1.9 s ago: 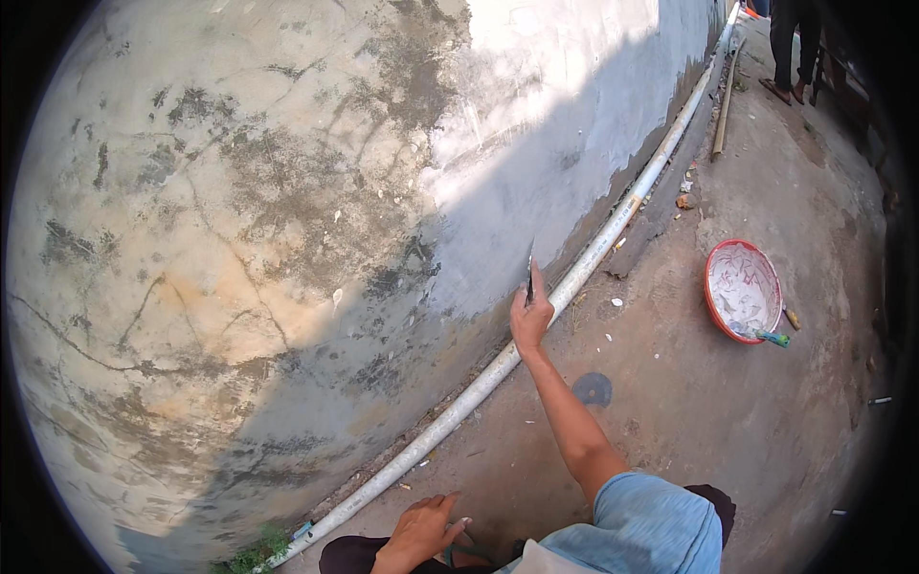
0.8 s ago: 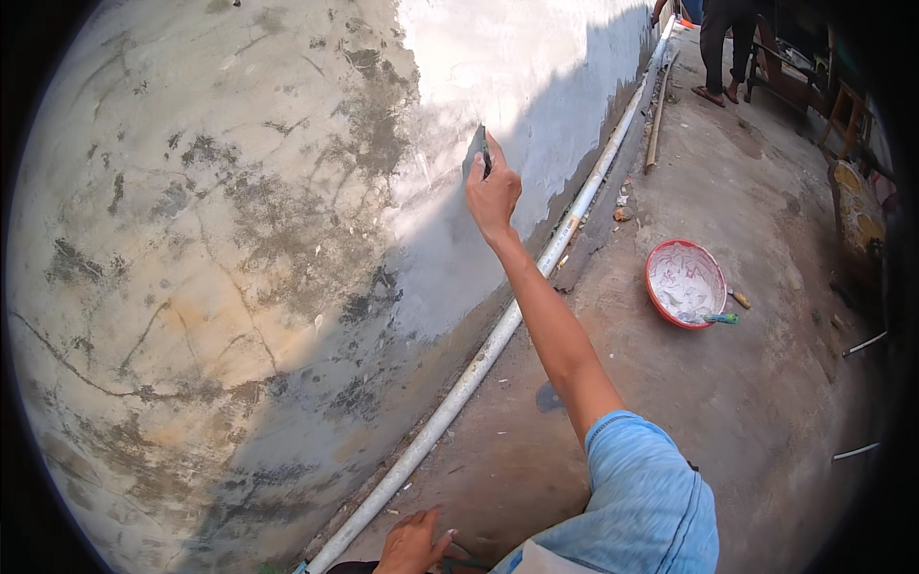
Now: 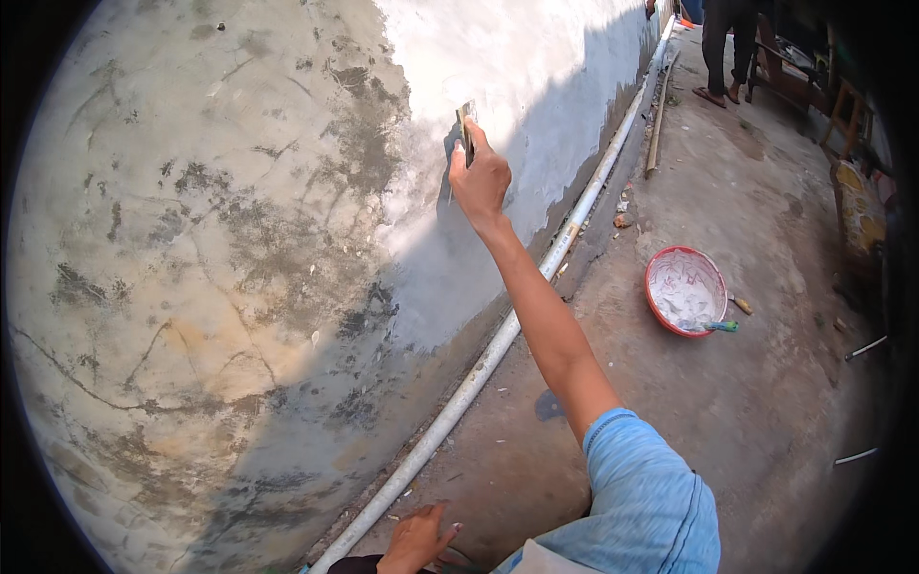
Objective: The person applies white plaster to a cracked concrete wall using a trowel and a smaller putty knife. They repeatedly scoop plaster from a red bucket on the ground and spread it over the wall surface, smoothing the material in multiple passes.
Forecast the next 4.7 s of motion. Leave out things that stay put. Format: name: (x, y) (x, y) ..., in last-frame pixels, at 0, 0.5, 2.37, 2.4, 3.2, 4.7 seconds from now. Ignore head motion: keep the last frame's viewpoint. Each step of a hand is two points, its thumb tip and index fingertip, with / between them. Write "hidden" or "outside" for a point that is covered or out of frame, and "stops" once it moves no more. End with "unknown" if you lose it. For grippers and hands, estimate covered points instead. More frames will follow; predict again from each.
flat rectangular metal trowel: (465, 129) (556, 186) (337, 288) (337, 290) (475, 260) hidden
left hand: (454, 525)/(444, 503) (456, 529)/(440, 505) (445, 558)/(430, 533) (445, 558)/(430, 532) (450, 550)/(433, 522) (353, 481)/(350, 454)
right hand: (459, 150)/(469, 124) (550, 192)/(558, 180) (342, 318)/(329, 284) (341, 323)/(327, 290) (468, 279)/(482, 248) unknown

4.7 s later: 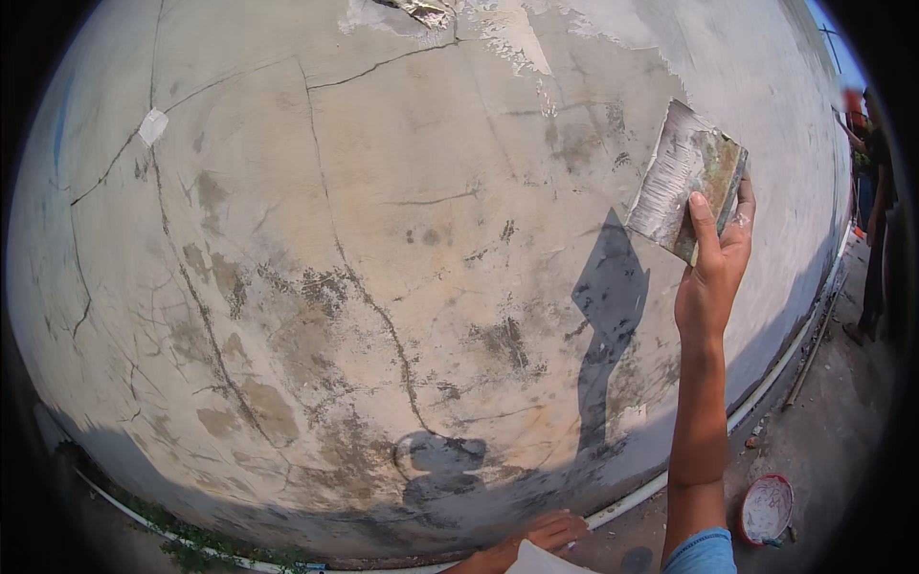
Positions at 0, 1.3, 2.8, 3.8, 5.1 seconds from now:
flat rectangular metal trowel: (686, 181) (457, 13) (728, 351) (722, 328) (720, 344)
left hand: (568, 548)/(582, 531) (426, 444)/(435, 439) (397, 418)/(382, 399) (403, 415)/(385, 392) (404, 414)/(388, 391)
right hand: (697, 197)/(723, 171) (450, 11)/outside (720, 367)/(729, 354) (720, 344)/(727, 328) (716, 361)/(723, 348)

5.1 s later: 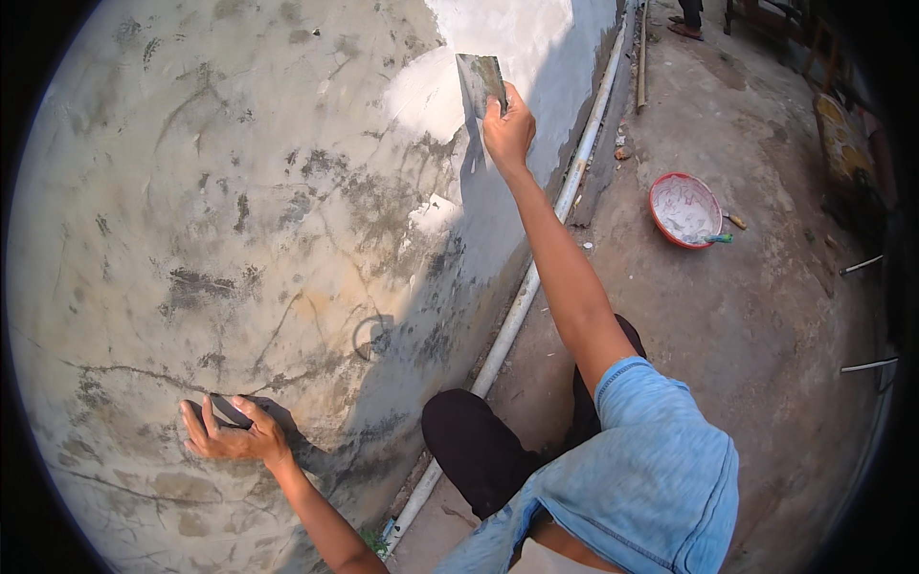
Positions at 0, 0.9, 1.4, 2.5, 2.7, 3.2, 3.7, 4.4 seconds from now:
flat rectangular metal trowel: (482, 86) (320, 120) (445, 32) outside outside outside (216, 69) (285, 114)
right hand: (490, 104)/(490, 87) (353, 145)/(343, 98) (448, 55)/(450, 29) (498, 1)/outside outside outside (279, 71)/(246, 41) (359, 118)/(332, 89)

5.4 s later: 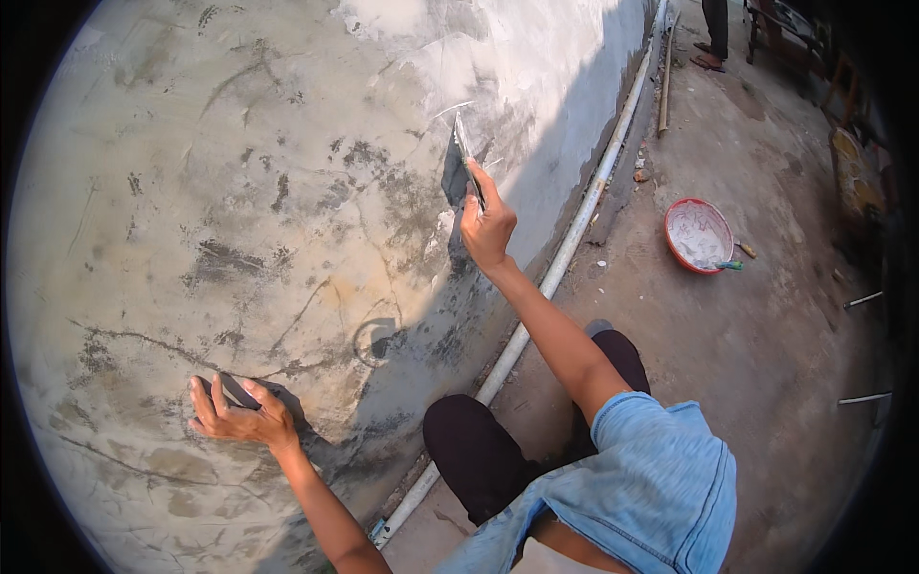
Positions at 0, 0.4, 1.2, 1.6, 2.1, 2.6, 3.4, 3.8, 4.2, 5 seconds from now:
flat rectangular metal trowel: (465, 155) (480, 152) (448, 203) (466, 167) (466, 131) (481, 197) (435, 253) (500, 213) (486, 243) (453, 278)
right hand: (472, 198)/(473, 166) (465, 195)/(470, 158) (474, 226)/(467, 193) (481, 206)/(473, 167) (479, 168)/(474, 128) (475, 243)/(473, 211) (458, 282)/(444, 250) (508, 247)/(505, 221) (483, 285)/(479, 249) (468, 310)/(458, 276)

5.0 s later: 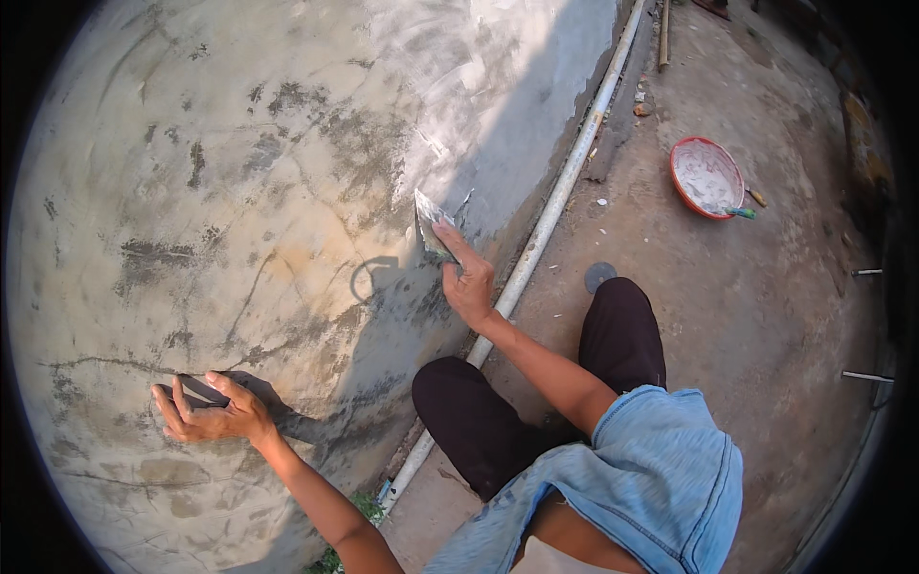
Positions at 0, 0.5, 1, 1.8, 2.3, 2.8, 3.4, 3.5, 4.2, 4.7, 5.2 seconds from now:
flat rectangular metal trowel: (435, 225) (447, 237) (468, 204) (479, 260) (433, 277) (456, 272) (431, 327) (443, 319) (513, 140) (355, 249) outside
right hand: (455, 260)/(440, 223) (458, 267)/(450, 229) (476, 241)/(467, 206) (493, 282)/(482, 250) (462, 291)/(442, 260) (472, 295)/(460, 265) (453, 339)/(443, 310) (461, 340)/(450, 312) (510, 163)/(517, 135) (388, 241)/(371, 200) outside

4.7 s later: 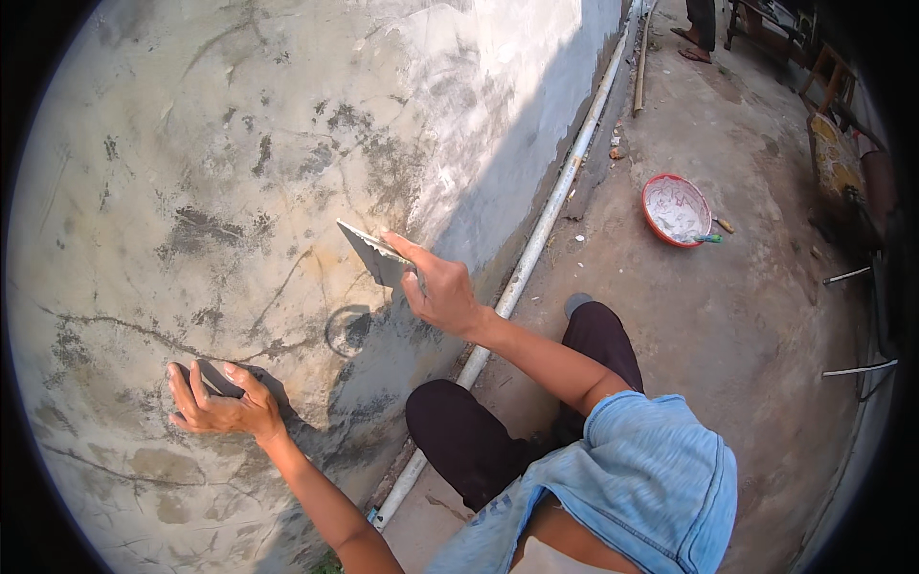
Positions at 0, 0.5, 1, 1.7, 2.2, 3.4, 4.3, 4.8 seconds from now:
flat rectangular metal trowel: (378, 257) (508, 18) (365, 64) (157, 114) outside (631, 257) (578, 302) (514, 338)
putty knife with green-blue handle: (705, 238) (705, 238) (705, 238) (705, 238) (705, 238) (705, 238) (705, 238) (703, 266)
left hand: (222, 362)/(192, 359) (230, 356)/(202, 350) (224, 364)/(197, 358) (234, 356)/(211, 352) (247, 358)/(219, 351) (630, 291)/(618, 286) (565, 296)/(565, 304) (496, 345)/(495, 342)
right hand: (406, 252)/(397, 214) (497, 37)/(511, 19) (400, 98)/(380, 54) (233, 95)/(169, 72) outside (643, 264)/(634, 259) (724, 236)/(727, 230) (692, 248)/(687, 246)

